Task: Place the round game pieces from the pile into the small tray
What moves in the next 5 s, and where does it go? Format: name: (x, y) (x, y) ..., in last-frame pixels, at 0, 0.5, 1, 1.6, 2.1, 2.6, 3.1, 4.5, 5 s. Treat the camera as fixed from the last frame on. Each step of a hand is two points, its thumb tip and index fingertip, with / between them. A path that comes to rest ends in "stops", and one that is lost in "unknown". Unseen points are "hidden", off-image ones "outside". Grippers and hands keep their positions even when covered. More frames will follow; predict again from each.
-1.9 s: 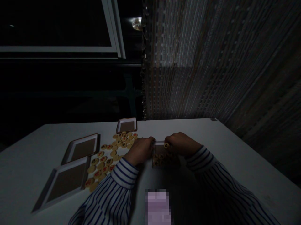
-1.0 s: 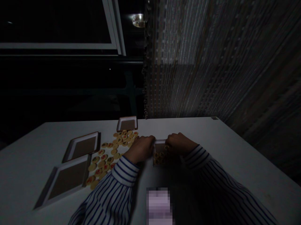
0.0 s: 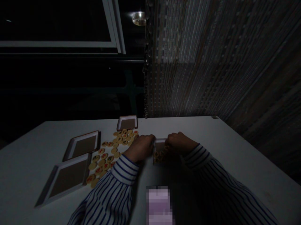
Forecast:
right hand: (169, 146)/(168, 147) (172, 139)/(172, 141) (172, 137)/(172, 139) (173, 134)/(168, 134) (167, 134)/(162, 132) (159, 133)/(156, 127) (139, 129)/(134, 124) (131, 148)/(127, 143) (128, 152)/(125, 147)

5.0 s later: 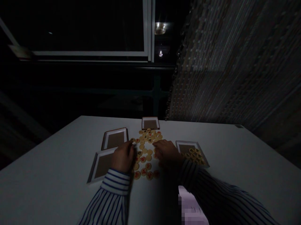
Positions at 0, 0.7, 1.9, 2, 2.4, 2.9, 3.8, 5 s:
round wooden game piece: hidden (151, 140) (153, 137) (154, 137) (163, 139) (173, 144) (179, 145) (182, 144)
left hand: (133, 146)/(133, 142) (133, 147)/(135, 144) (134, 147)/(135, 142) (134, 146)/(135, 142) (141, 147)/(141, 143) (166, 149)/(166, 145) (178, 145)/(177, 144) (180, 149)/(179, 146)
right hand: (157, 149)/(153, 145) (151, 142)/(151, 140) (154, 140)/(153, 136) (155, 141)/(153, 135) (164, 143)/(160, 136) (174, 148)/(170, 141) (181, 145)/(177, 144) (184, 147)/(180, 143)

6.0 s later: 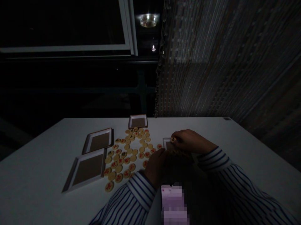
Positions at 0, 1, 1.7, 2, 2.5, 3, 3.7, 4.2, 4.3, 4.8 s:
round wooden game piece: (174, 140) (174, 141) (173, 143) (173, 144) (172, 146) (172, 148) (173, 149) (172, 149) (173, 149) hidden
left hand: (170, 159)/(171, 155) (169, 159)/(170, 153) (169, 159)/(170, 154) (169, 159)/(171, 154) (169, 159)/(171, 155) (170, 159)/(171, 155) (169, 159)/(171, 155) (169, 159)/(171, 155) (169, 160)/(171, 154) (165, 158)/(166, 149)
right hand: (174, 142)/(173, 140) (175, 143)/(173, 141) (174, 144)/(173, 143) (174, 144)/(172, 143) (174, 146)/(174, 147) (175, 147)/(173, 148) (176, 147)/(174, 148) (175, 146)/(174, 147) (174, 145)/(173, 145) (172, 140)/(170, 141)

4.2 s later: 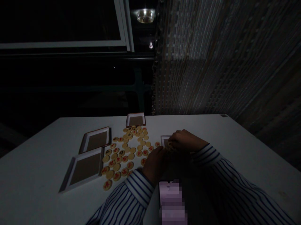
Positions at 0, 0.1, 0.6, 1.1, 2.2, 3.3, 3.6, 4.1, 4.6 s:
left hand: (167, 156)/(169, 152) (167, 157)/(169, 151) (163, 155)/(164, 147) (124, 128)/(124, 125) (130, 137)/(128, 136) (130, 145)/(131, 142) (130, 146)/(131, 144) (127, 142)/(126, 141) (123, 132)/(124, 133)
right hand: (173, 143)/(172, 144) (172, 142)/(171, 142) (170, 138)/(168, 138) (150, 125)/(150, 126) (138, 128)/(139, 128) (137, 139)/(136, 139) (137, 140)/(137, 140) (134, 126)/(136, 126) (132, 126)/(134, 126)

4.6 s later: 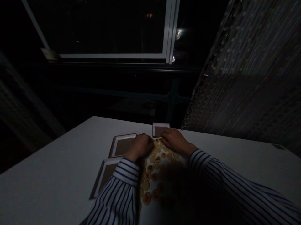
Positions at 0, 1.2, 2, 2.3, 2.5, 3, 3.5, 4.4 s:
round wooden game piece: (160, 139) (168, 140) (181, 148) hidden hidden hidden hidden hidden
round wooden game piece: hidden hidden (162, 142) (162, 142) (162, 142) (157, 141) (158, 140) (172, 137)
left hand: (154, 144)/(153, 145) (164, 139)/(165, 139) (148, 139)/(149, 136) (147, 139)/(147, 136) (146, 139)/(146, 136) (145, 138)/(145, 135) (144, 137)/(144, 135) (161, 133)/(163, 132)
right hand: (162, 139)/(162, 138) (168, 144)/(165, 138) (181, 149)/(181, 146) (170, 142)/(169, 142) (162, 142)/(160, 141) (159, 141)/(157, 140) (159, 143)/(159, 141) (176, 143)/(171, 136)

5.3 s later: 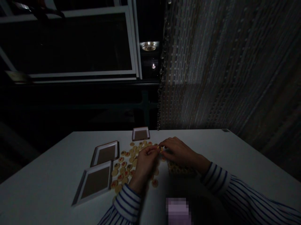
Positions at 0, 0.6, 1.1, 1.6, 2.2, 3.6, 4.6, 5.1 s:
round wooden game piece: (163, 148) (170, 152) (172, 145) (170, 153) (170, 157) hidden hidden hidden
left hand: (160, 148)/(159, 147) (168, 154)/(169, 153) (169, 168)/(170, 165) (171, 168)/(170, 170) (173, 168)/(170, 170) (167, 166)/(168, 160) (127, 153)/(128, 148) (127, 154)/(128, 149)
right hand: (162, 153)/(158, 146) (173, 155)/(169, 150) (173, 148)/(170, 144) (172, 155)/(170, 155) (173, 158)/(172, 159) (172, 148)/(169, 147) (136, 146)/(137, 146) (135, 147)/(135, 146)

